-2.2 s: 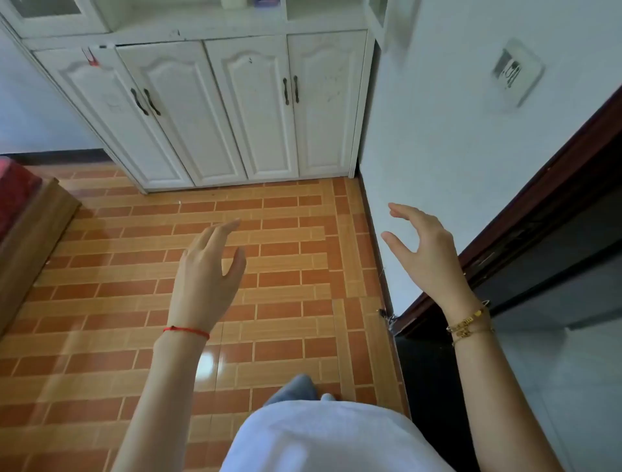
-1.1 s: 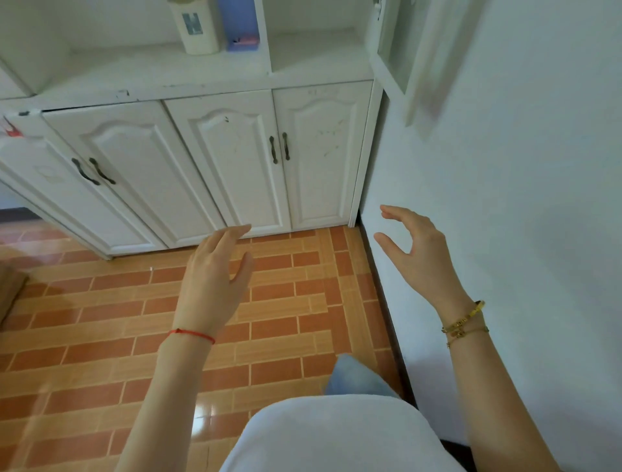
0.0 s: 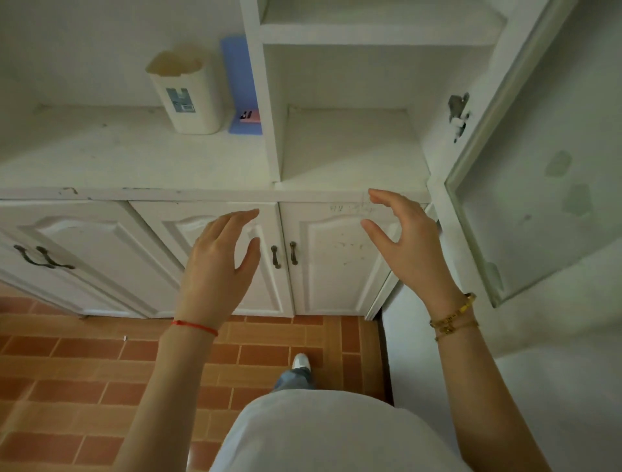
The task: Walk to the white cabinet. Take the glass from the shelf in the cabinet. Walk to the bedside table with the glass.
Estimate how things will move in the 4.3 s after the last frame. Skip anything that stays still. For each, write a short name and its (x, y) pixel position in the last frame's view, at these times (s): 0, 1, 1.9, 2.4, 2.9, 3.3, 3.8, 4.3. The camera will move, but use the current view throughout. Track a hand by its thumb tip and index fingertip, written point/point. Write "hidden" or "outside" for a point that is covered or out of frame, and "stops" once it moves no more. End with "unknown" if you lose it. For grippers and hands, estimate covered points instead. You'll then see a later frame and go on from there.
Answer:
clear drinking glass: hidden outside outside outside outside outside outside (301, 107)
left hand: (254, 241)/(254, 212) outside outside outside outside outside outside (204, 163)/(200, 138)
right hand: (364, 221)/(371, 192) outside outside outside unknown

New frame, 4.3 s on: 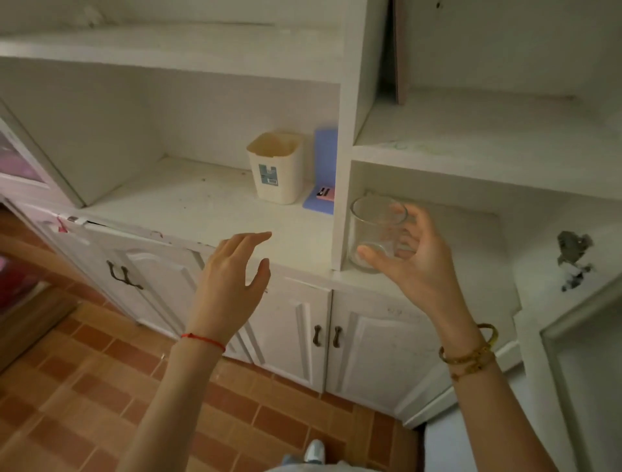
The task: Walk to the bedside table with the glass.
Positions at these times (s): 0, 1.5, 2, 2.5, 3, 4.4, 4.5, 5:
clear drinking glass: (375, 234) (116, 271) (32, 264) outside outside outside outside outside
left hand: (264, 262)/(268, 236) (34, 360)/(29, 339) outside outside outside outside outside outside
right hand: (359, 253)/(387, 207) (108, 293)/(116, 252) (25, 282)/(28, 247) outside outside outside outside outside

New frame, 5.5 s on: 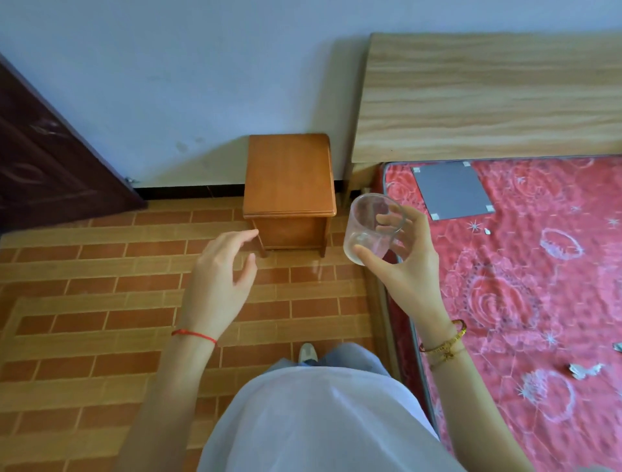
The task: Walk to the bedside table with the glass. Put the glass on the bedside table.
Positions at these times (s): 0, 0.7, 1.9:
clear drinking glass: (372, 229) (331, 123) (306, 94)
left hand: (252, 257)/(255, 233) (245, 150)/(247, 135) (257, 118)/(256, 110)
right hand: (358, 249)/(392, 207) (321, 135)/(344, 105) (297, 100)/(312, 88)

